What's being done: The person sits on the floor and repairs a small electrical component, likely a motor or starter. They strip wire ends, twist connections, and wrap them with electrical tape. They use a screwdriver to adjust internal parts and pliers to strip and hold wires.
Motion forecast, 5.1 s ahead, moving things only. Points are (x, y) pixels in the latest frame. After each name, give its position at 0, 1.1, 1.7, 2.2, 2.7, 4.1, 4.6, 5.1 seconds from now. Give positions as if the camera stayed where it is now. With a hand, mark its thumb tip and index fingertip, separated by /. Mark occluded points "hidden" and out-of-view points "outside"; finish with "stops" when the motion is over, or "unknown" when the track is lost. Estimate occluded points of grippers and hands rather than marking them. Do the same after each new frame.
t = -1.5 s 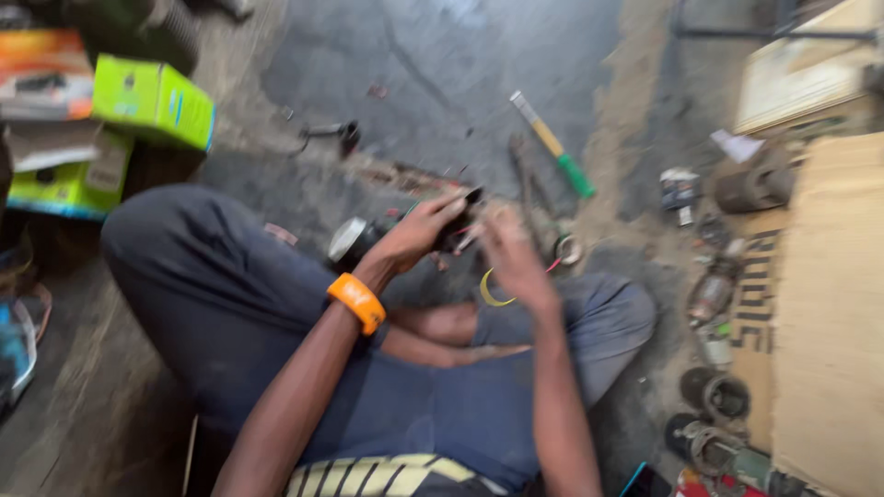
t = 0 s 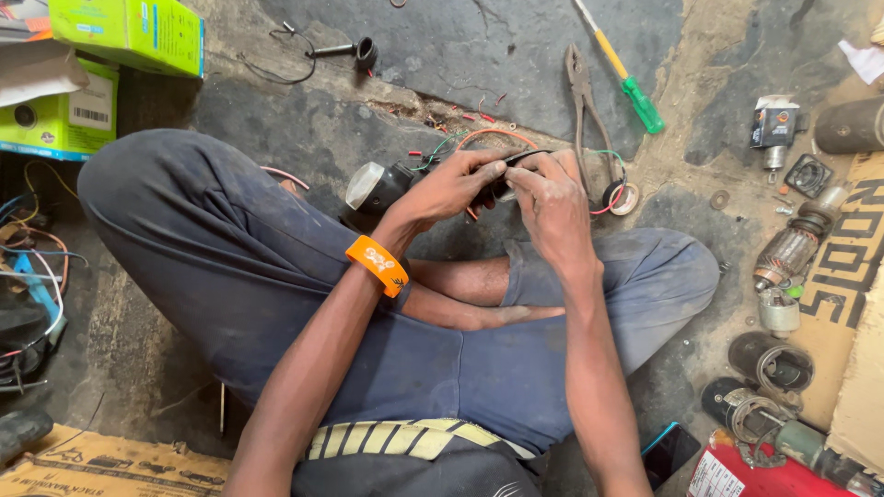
black indicator lamp with orange lens and wires: (500, 179) (500, 182) (513, 180) (515, 189) (483, 199) (484, 232) (482, 237) (473, 222)
left hand: (504, 166)/(518, 174) (503, 167)/(514, 182) (495, 171)/(507, 174) (492, 153)/(478, 150) (350, 44)/(330, 29) (475, 196)/(469, 199) (466, 211)/(467, 202) (450, 168)/(446, 162)
right hand: (514, 181)/(508, 172) (505, 197)/(512, 171) (516, 185)/(528, 174) (499, 210)/(513, 165) (464, 223)/(486, 177) (468, 247)/(472, 208) (471, 243)/(469, 215) (488, 230)/(484, 206)

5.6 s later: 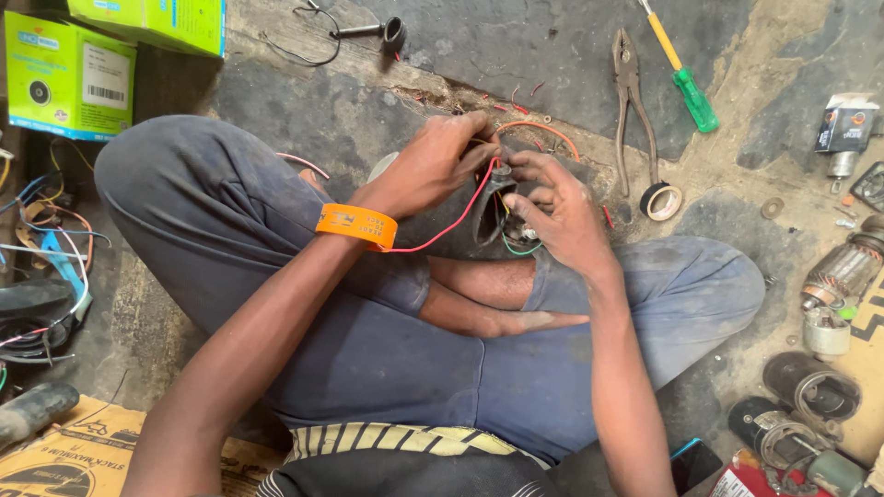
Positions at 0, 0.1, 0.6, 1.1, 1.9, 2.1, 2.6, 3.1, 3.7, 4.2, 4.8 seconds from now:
left hand: (495, 148)/(488, 142) (497, 146)/(488, 142) (533, 147)/(528, 126) (521, 168)/(537, 158) (499, 170)/(516, 162) (504, 173)/(521, 158) (505, 178)/(516, 166) (494, 200)/(508, 176) (485, 216)/(503, 185) (489, 219)/(496, 174) (472, 209)/(501, 190)
right hand: (512, 204)/(513, 168) (511, 202)/(511, 164) (536, 165)/(537, 162) (554, 149)/(550, 144) (555, 150)/(541, 147) (554, 149)/(538, 146) (532, 157)/(535, 153) (609, 130)/(606, 121) (549, 167)/(537, 162) (527, 160)/(529, 160) (522, 156)/(524, 153)

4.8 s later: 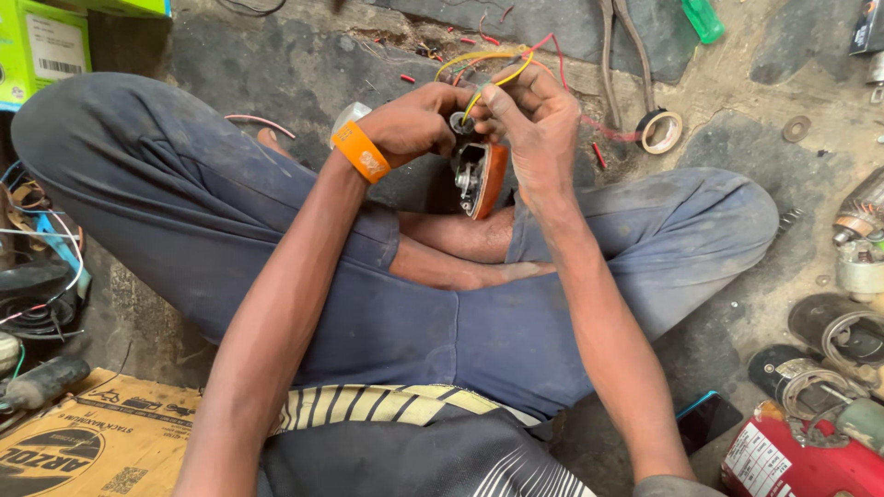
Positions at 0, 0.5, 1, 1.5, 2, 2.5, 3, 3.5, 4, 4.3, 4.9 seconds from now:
black indicator lamp with orange lens and wires: (477, 170) (486, 190) (493, 193) (505, 158) (516, 143) (520, 137) (526, 135) (526, 138) (523, 136) (530, 130) (530, 134)
left hand: (448, 156)/(477, 132) (459, 162)/(494, 138) (472, 172)/(516, 142) (468, 141)/(504, 105) (486, 118)/(523, 68) (484, 119)/(520, 64) (491, 118)/(522, 81) (498, 118)/(523, 70) (503, 121)/(526, 51) (498, 120)/(520, 42) (502, 119)/(528, 47)
right hand: (490, 87)/(493, 86) (503, 86)/(501, 88) (515, 99)/(513, 92) (521, 181)/(517, 132) (517, 175)/(545, 104) (520, 164)/(558, 88) (528, 149)/(565, 82) (532, 156)/(568, 84) (522, 168)/(562, 79) (518, 159)/(576, 78) (538, 137)/(579, 78)

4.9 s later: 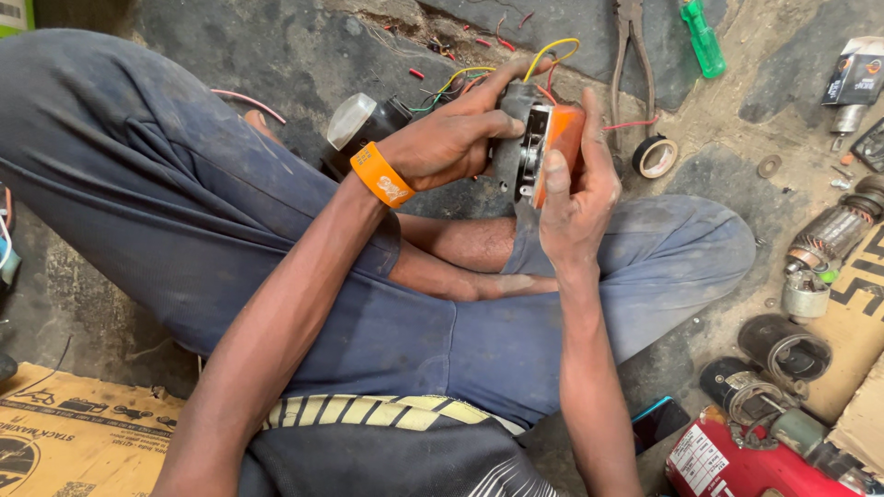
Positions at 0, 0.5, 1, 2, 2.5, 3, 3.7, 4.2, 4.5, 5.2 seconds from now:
black indicator lamp with orange lens and wires: (539, 146) (535, 148) (534, 153) (525, 141) (531, 126) (520, 137) (509, 125) (528, 144) (528, 142) (516, 139)
left hand: (515, 129)/(544, 57) (516, 129)/(536, 60) (514, 136)/(534, 62) (506, 134)/(529, 76) (551, 162)/(551, 72) (537, 189)/(556, 94) (519, 78)/(551, 70) (537, 152)/(576, 107) (525, 150)/(568, 131) (503, 156)/(552, 129)
right hand: (549, 152)/(591, 96) (544, 153)/(585, 97) (535, 157)/(585, 105) (504, 157)/(569, 101) (499, 166)/(567, 110) (485, 181)/(570, 112) (539, 159)/(563, 126) (584, 165)/(591, 152) (574, 164)/(580, 156) (555, 165)/(564, 159)

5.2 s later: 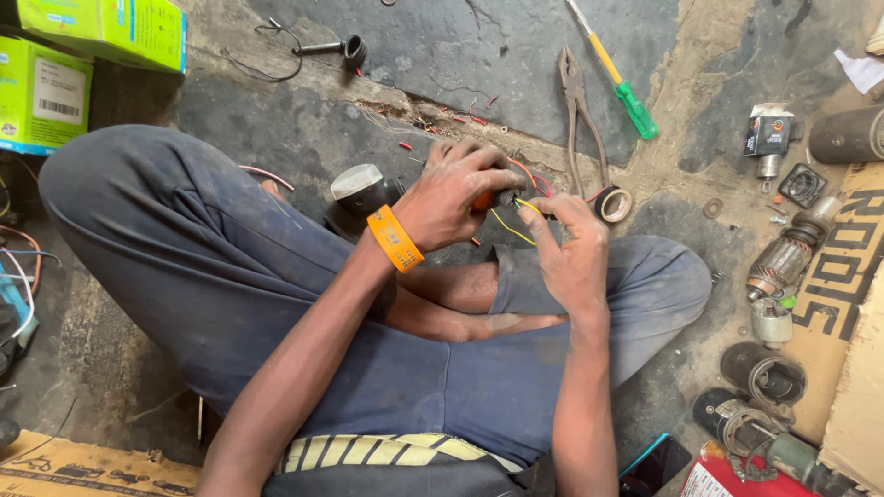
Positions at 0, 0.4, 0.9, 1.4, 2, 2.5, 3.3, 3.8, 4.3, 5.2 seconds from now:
black indicator lamp with orange lens and wires: (492, 193) (485, 187) (451, 216) (327, 100) (353, 101) (476, 167) (505, 219) (450, 196) (465, 182) (385, 127)
black indicator lamp with clear lens: (366, 191) (366, 191) (366, 191) (455, 207) (509, 203) stops
left hand: (482, 208)/(520, 183) (487, 210)/(508, 165) (493, 238)/(487, 207) (310, 11)/(351, 36) (311, 13)/(374, 40) (499, 203)/(490, 128) (530, 252)/(517, 177) (456, 142)/(467, 153) (461, 122)/(491, 130) (395, 149)/(387, 90)
right hand: (526, 212)/(534, 207) (533, 217)/(534, 202) (547, 249)/(537, 226) (531, 200)/(517, 201) (603, 161)/(590, 156) (458, 211)/(481, 164) (467, 237)/(481, 207) (424, 234)/(439, 223) (441, 226)/(445, 225) (437, 244)/(437, 220)

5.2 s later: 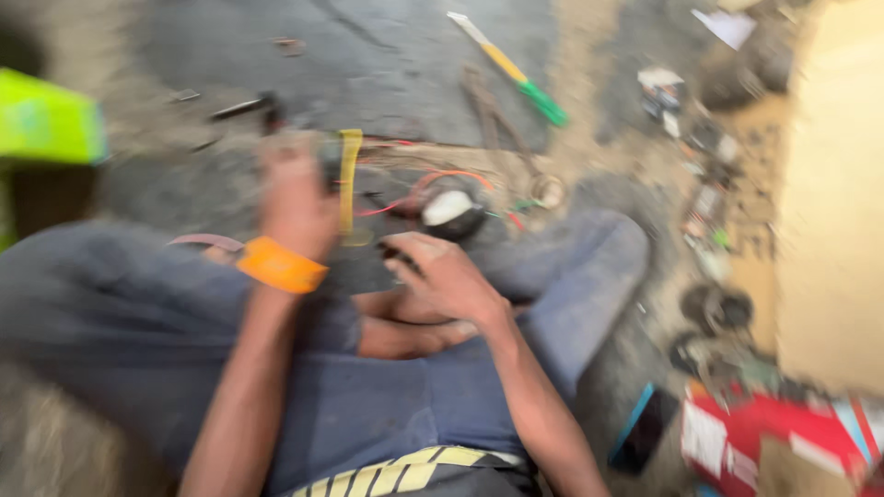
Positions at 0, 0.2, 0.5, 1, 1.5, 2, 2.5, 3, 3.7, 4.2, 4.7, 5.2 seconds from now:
black indicator lamp with orange lens and wires: (315, 166) (260, 193) (341, 183) (355, 176) (369, 183) (288, 147) (285, 145) (274, 142) (282, 145) (360, 177) stops
black indicator lamp with clear lens: (452, 215) (452, 215) (452, 215) (452, 215) (452, 215) (452, 215) (437, 207) (431, 224) (398, 221) stops
small metal screw: hidden hidden hidden hidden hidden hidden hidden hidden hidden (421, 160) (364, 209) (362, 210)
left hand: (330, 184)/(308, 132) (296, 205)/(255, 186) (364, 164)/(318, 130) (383, 146)/(358, 150) (386, 138)/(378, 147) (254, 92)/(278, 106) (257, 88)/(273, 104) (235, 83)/(252, 99) (239, 81)/(271, 97) (324, 107)/(366, 135) (320, 106)/(364, 130) (325, 111)/(363, 133)
right hand: (391, 263)/(385, 241) (448, 273)/(441, 261) (439, 243)/(429, 234) (389, 256)/(382, 229) (163, 314)/(146, 260) (520, 147)/(512, 142) (439, 206)/(449, 184) (439, 221)/(446, 202) (440, 167)/(443, 151) (430, 160)/(424, 152) (381, 217)/(374, 206) (371, 213)/(366, 202)

